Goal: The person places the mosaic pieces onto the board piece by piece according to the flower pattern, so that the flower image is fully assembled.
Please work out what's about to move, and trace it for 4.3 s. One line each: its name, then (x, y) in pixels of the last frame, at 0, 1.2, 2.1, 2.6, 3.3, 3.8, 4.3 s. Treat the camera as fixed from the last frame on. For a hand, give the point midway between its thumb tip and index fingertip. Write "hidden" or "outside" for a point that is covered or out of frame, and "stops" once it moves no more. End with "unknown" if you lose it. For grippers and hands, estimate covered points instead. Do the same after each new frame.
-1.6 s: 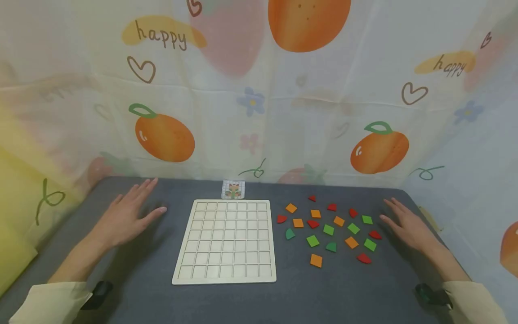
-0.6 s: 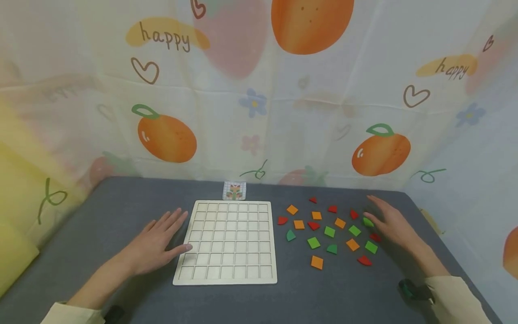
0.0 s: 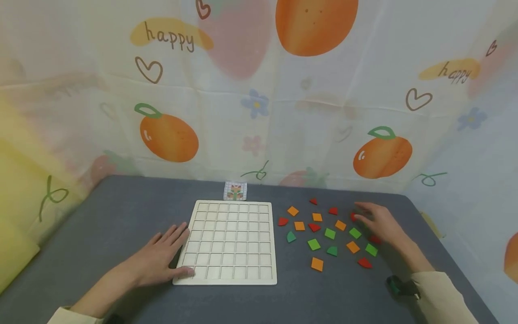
red quarter-circle tile: (333, 211) (332, 212) (327, 210) (311, 207) (285, 208) (268, 209) (251, 211)
right hand: (348, 210) (326, 210) (322, 207) (306, 203) (280, 203) (263, 206) (246, 205)

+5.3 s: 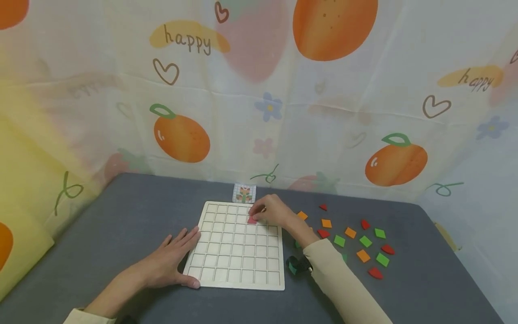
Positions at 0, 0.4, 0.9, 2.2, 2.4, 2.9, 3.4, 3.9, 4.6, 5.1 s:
small red triangle tile: (324, 207) (324, 207) (324, 207) (324, 207) (324, 208) (324, 207) (320, 203) (306, 203) (284, 209) (265, 213)
right hand: (246, 217) (246, 217) (251, 214) (316, 203) (317, 204) (318, 205) (312, 203) (299, 203) (277, 207) (260, 211)

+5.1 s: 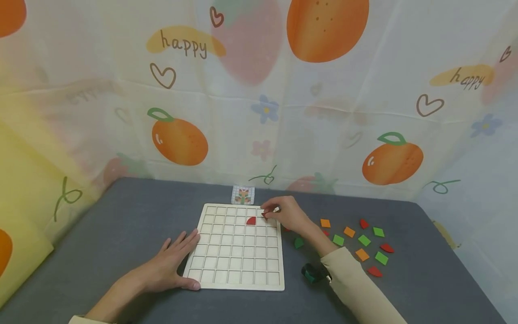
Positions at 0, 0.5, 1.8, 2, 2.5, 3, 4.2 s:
small red triangle tile: (264, 214) (248, 215) (240, 219) stops
right hand: (258, 212) (242, 213) (234, 215) (234, 214) (235, 214) (240, 214) (286, 208)

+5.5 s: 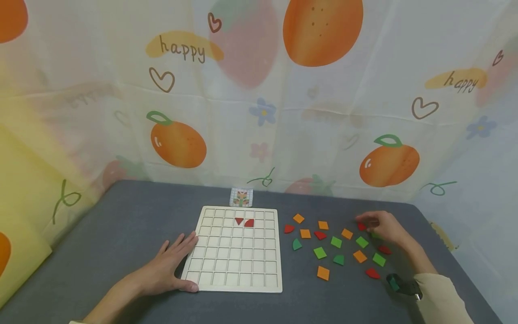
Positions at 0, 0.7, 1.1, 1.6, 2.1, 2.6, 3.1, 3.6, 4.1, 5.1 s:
red quarter-circle tile: (361, 226) (356, 222) (356, 222) (359, 221) (363, 220) (351, 218) (337, 216) (317, 214) (291, 215) (266, 215)
right hand: (355, 225) (346, 223) (346, 224) (350, 223) (354, 220) (343, 215) (329, 212) (309, 209) (284, 211) (259, 212)

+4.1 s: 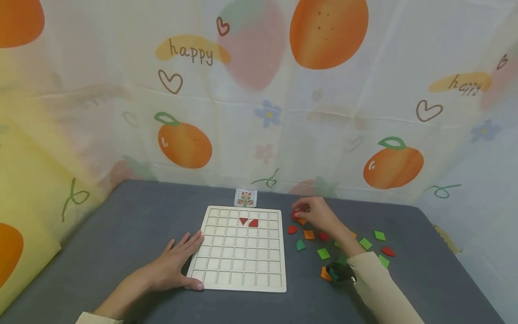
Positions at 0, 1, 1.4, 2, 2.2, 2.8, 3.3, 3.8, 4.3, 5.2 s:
red quarter-circle tile: (295, 216) (270, 216) (258, 216) (239, 218) (235, 219) (231, 221) stops
right hand: (288, 212) (263, 212) (251, 213) (234, 214) (229, 215) (226, 217) (226, 217) (238, 212) (252, 213) (290, 214)

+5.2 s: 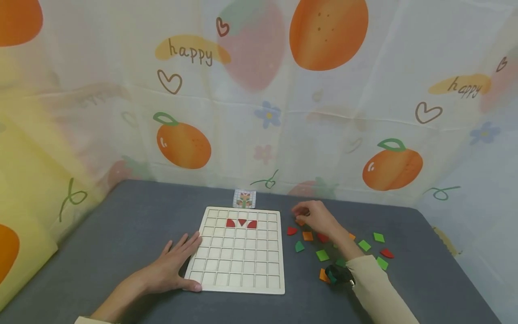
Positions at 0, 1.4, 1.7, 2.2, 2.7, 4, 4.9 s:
orange square tile: hidden (322, 225) (307, 222) (285, 221) (265, 226) (240, 231) (240, 233)
right hand: (289, 215) (314, 218) (300, 217) (278, 216) (258, 220) (233, 226) (232, 228)

